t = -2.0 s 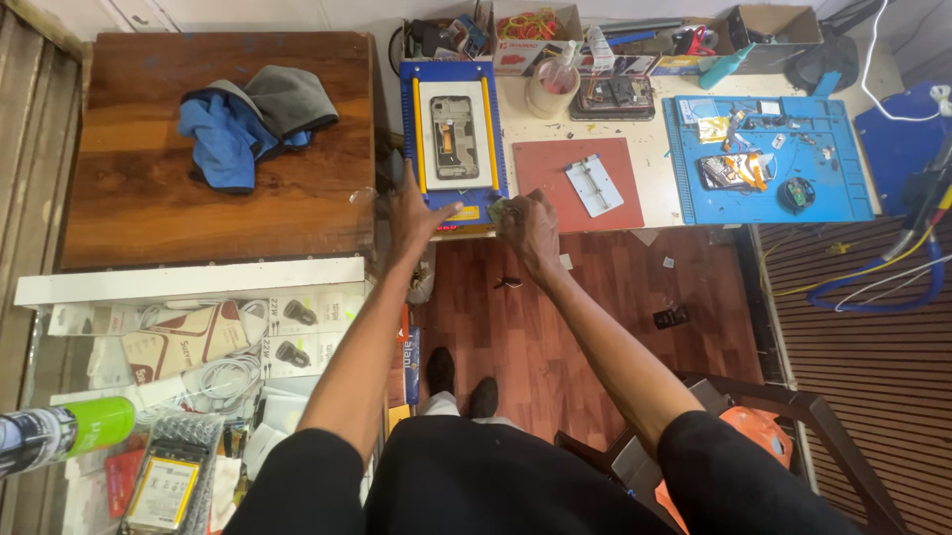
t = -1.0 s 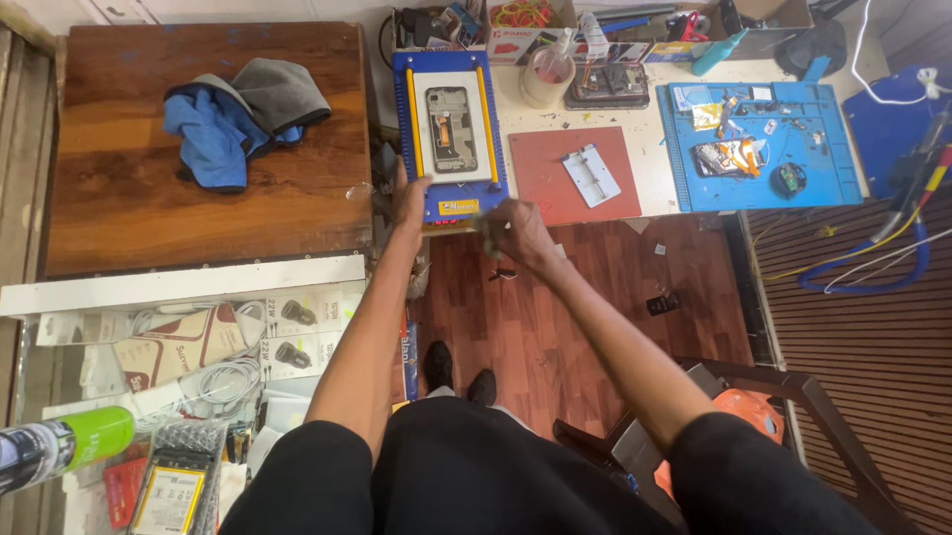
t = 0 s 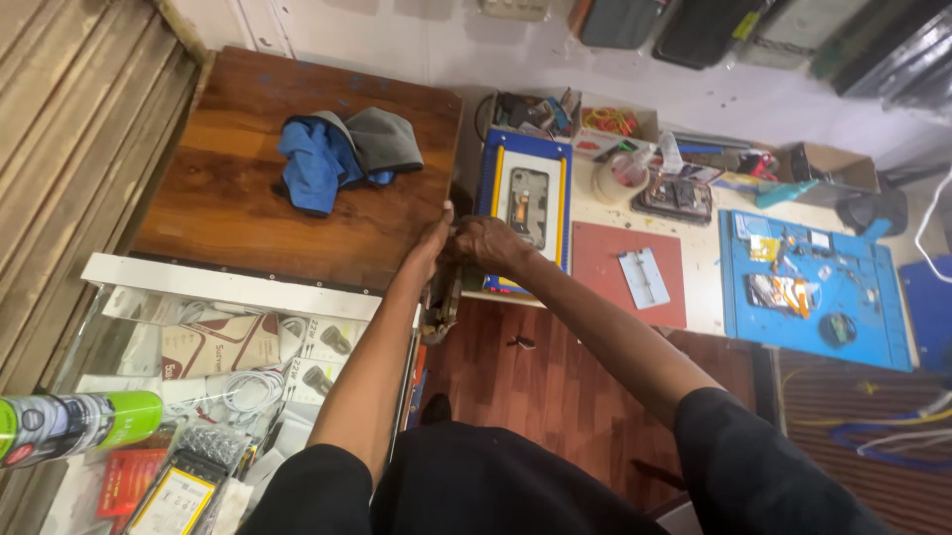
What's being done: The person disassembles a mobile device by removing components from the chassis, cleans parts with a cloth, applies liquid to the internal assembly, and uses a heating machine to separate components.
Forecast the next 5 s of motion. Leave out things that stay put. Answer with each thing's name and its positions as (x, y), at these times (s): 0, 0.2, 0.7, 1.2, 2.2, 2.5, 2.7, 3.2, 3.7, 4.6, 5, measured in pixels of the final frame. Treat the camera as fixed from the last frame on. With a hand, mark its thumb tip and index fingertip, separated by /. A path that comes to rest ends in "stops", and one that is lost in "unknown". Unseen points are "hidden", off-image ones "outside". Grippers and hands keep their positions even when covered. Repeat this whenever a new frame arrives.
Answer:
small green cleaning cloth: (458, 238) (456, 219) (479, 142) (534, 134) (578, 167) (577, 186) (571, 202) (576, 236) (581, 268) (703, 313) (693, 295)
left hand: (447, 200)/(463, 228) (445, 191)/(457, 210) (457, 146)/(466, 185) (495, 166)/(485, 168) (498, 183)/(488, 175) (491, 178)/(485, 176) (496, 197)/(488, 203) (496, 220)/(484, 219) (498, 223)/(489, 224) (633, 264)/(632, 263) (636, 241)/(631, 243)
right hand: (463, 245)/(459, 244) (460, 233)/(463, 228) (486, 148)/(483, 141) (531, 138)/(528, 138) (574, 162)/(580, 156) (574, 191)/(581, 184) (577, 207)/(583, 201) (591, 238)/(596, 234) (582, 271)/(572, 265) (718, 301)/(704, 297) (701, 281)/(688, 281)

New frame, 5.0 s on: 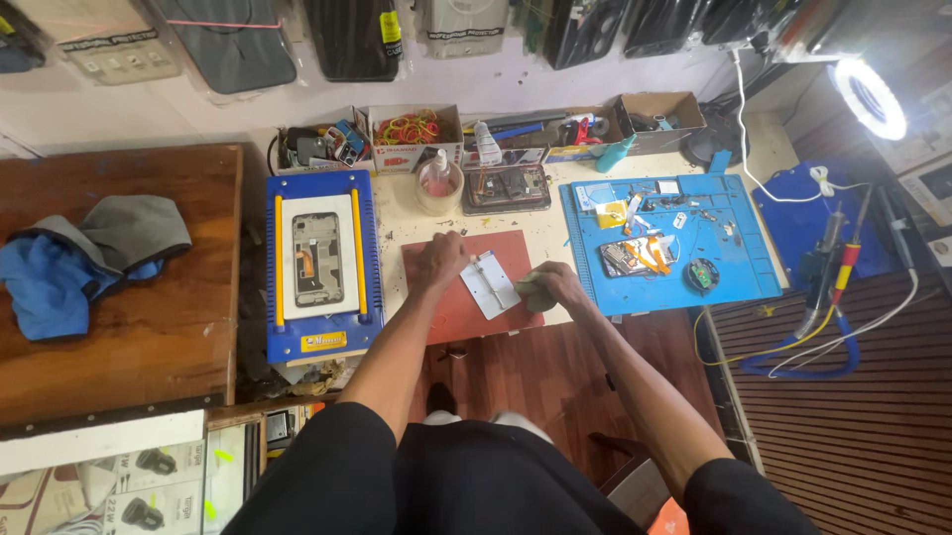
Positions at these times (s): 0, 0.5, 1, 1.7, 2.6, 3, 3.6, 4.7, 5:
tape rolls with a spray bottle inside: (439, 186) (437, 186) (442, 187) (444, 180) (451, 184) (567, 156) (601, 136) (584, 168) (585, 165)
left hand: (464, 250)/(461, 253) (449, 220)/(416, 180) (429, 198)/(426, 188) (443, 210)/(422, 165) (446, 206)/(431, 165) (555, 180)/(539, 152) (567, 136)/(579, 139) (559, 166)/(556, 169) (528, 184)/(527, 175)
right hand: (537, 275)/(529, 276) (472, 220)/(485, 182) (443, 208)/(446, 150) (444, 199)/(453, 155) (462, 172)/(468, 163) (591, 137)/(596, 144) (619, 123)/(628, 135) (596, 142)/(612, 157) (594, 151)/(611, 150)

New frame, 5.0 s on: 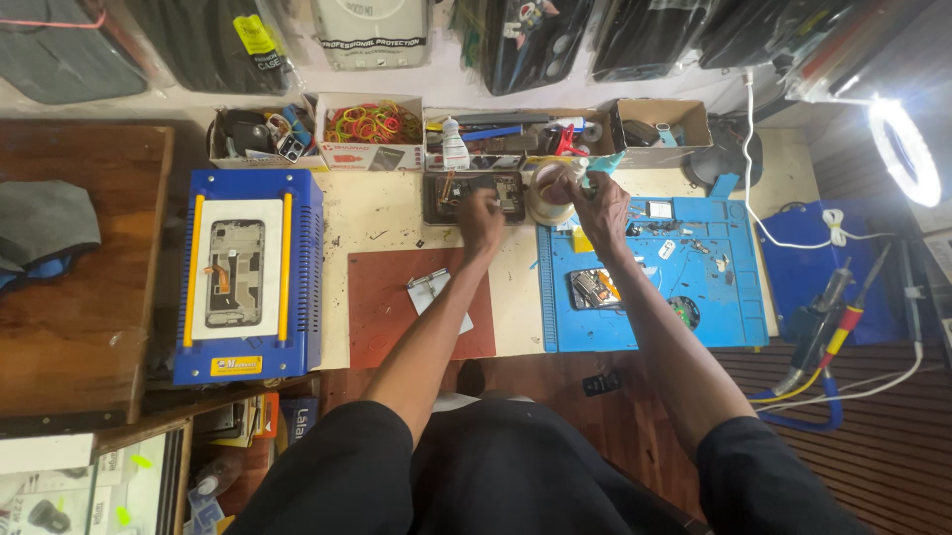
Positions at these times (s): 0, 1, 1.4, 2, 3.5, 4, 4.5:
stack of opened black phones: (470, 196) (472, 200) (469, 206) (455, 220) outside outside outside
left hand: (493, 203)/(492, 193) (432, 190)/(417, 194) (424, 199)/(418, 198) (408, 222)/(402, 217) outside outside outside
right hand: (563, 180)/(584, 178) (517, 228)/(519, 226) (520, 223)/(524, 228) (507, 228)/(507, 234) outside outside outside

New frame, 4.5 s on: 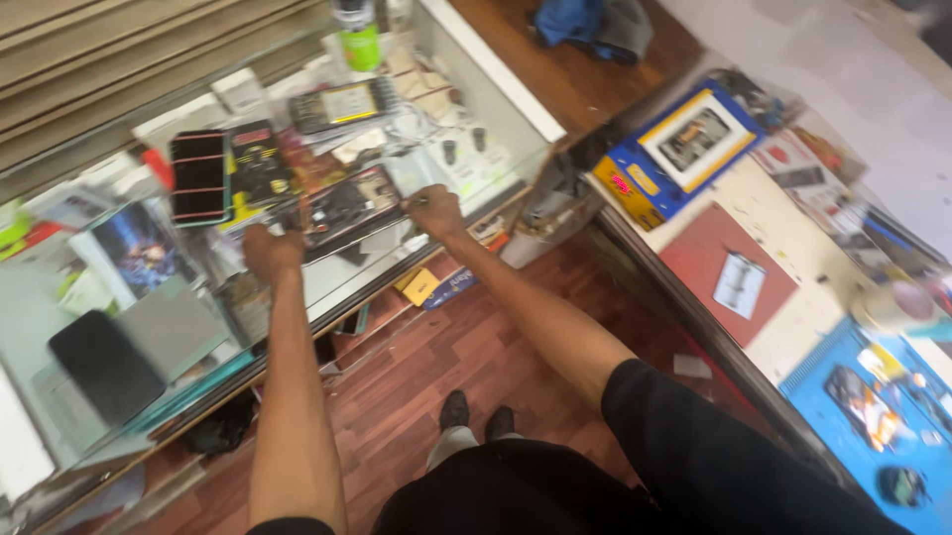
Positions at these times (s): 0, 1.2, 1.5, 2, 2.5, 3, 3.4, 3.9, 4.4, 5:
small green cleaning cloth: hidden hidden hidden hidden hidden hidden outside (843, 344) (833, 279) (817, 241)
silver circuit board holder: (738, 284) (746, 285) (854, 347) outside (931, 486) (951, 486) stops
left hand: (303, 242)/(273, 237) (765, 256)/(764, 253) (873, 326)/(872, 318) (930, 440)/(931, 432) (931, 407)/(924, 400) (903, 374)/(898, 368) (804, 313)/(800, 308) (731, 250)/(728, 233) (745, 242)/(735, 196) (710, 228)/(706, 212)
right hand: (407, 202)/(410, 203) (748, 295)/(756, 297) (850, 366)/(856, 372) outside (947, 498)/outside outside outside (862, 344)/(874, 344) (834, 286)/(835, 279) (834, 254)/(828, 248)

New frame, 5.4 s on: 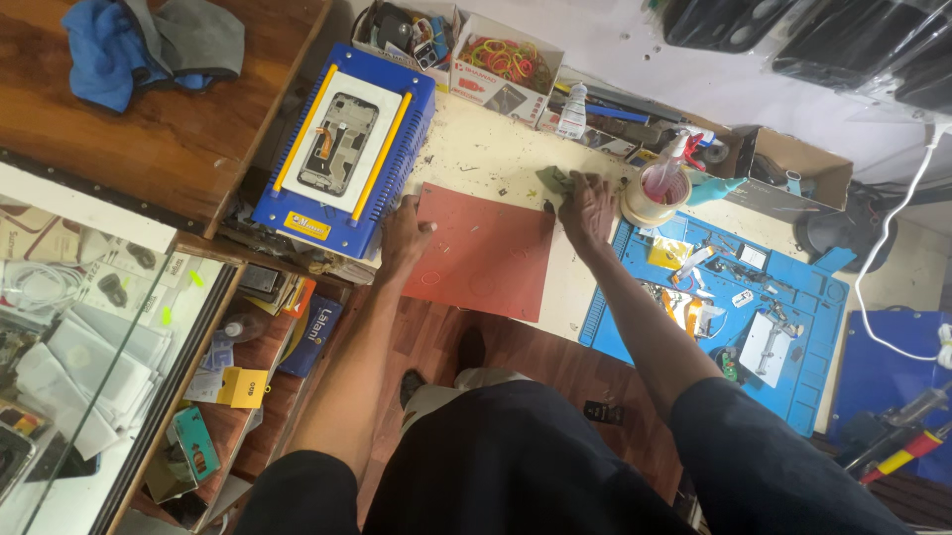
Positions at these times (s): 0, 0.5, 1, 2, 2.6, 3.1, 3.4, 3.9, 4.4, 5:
left hand: (433, 221)/(417, 199) (465, 227)/(469, 215) (473, 224)/(474, 218) (655, 225)/(647, 224) (601, 208)/(607, 208) (440, 274)/(435, 259) (434, 270)/(432, 265) (494, 245)/(488, 245) (581, 242)/(583, 240) (500, 218)/(496, 221)
right hand: (570, 194)/(572, 174) (505, 204)/(503, 201) (515, 199)/(514, 200) (727, 242)/(725, 241) (621, 227)/(621, 223) (495, 241)/(492, 234) (535, 264)/(533, 252) (526, 261)/(524, 260) (628, 259)/(639, 262) (558, 267)/(556, 259)

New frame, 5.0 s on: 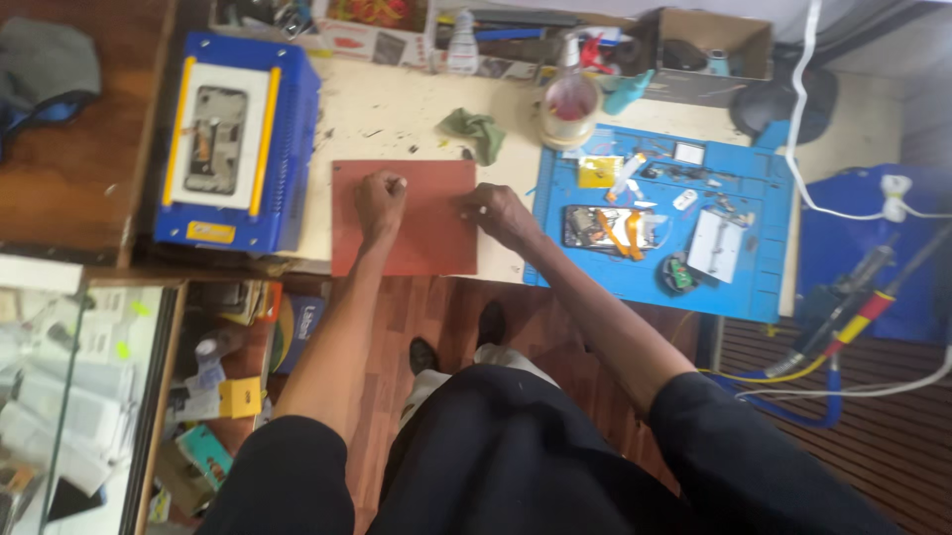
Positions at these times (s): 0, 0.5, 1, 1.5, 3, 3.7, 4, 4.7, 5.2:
small green cleaning cloth: (474, 132) (474, 132) (474, 132) (474, 132) (474, 132) (462, 129) (484, 141) (507, 137) (517, 149)
red rubber mat: (405, 218) (405, 218) (405, 218) (405, 218) (405, 218) (405, 218) (412, 215) (389, 141) (328, 135)
left hand: (403, 178)/(401, 182) (360, 216)/(358, 212) (343, 219)/(324, 214) (363, 229)/(362, 227) (548, 177)/(553, 179) (351, 209)/(321, 205) (356, 209)/(322, 201) (375, 120)/(363, 98) (294, 101)/(289, 82)
right hand: (467, 214)/(462, 207) (487, 200)/(479, 194) (456, 243)/(446, 235) (418, 251)/(417, 243) (628, 153)/(625, 152) (465, 145)/(466, 124) (490, 138)/(489, 123) (502, 143)/(503, 130) (517, 142)/(524, 133)

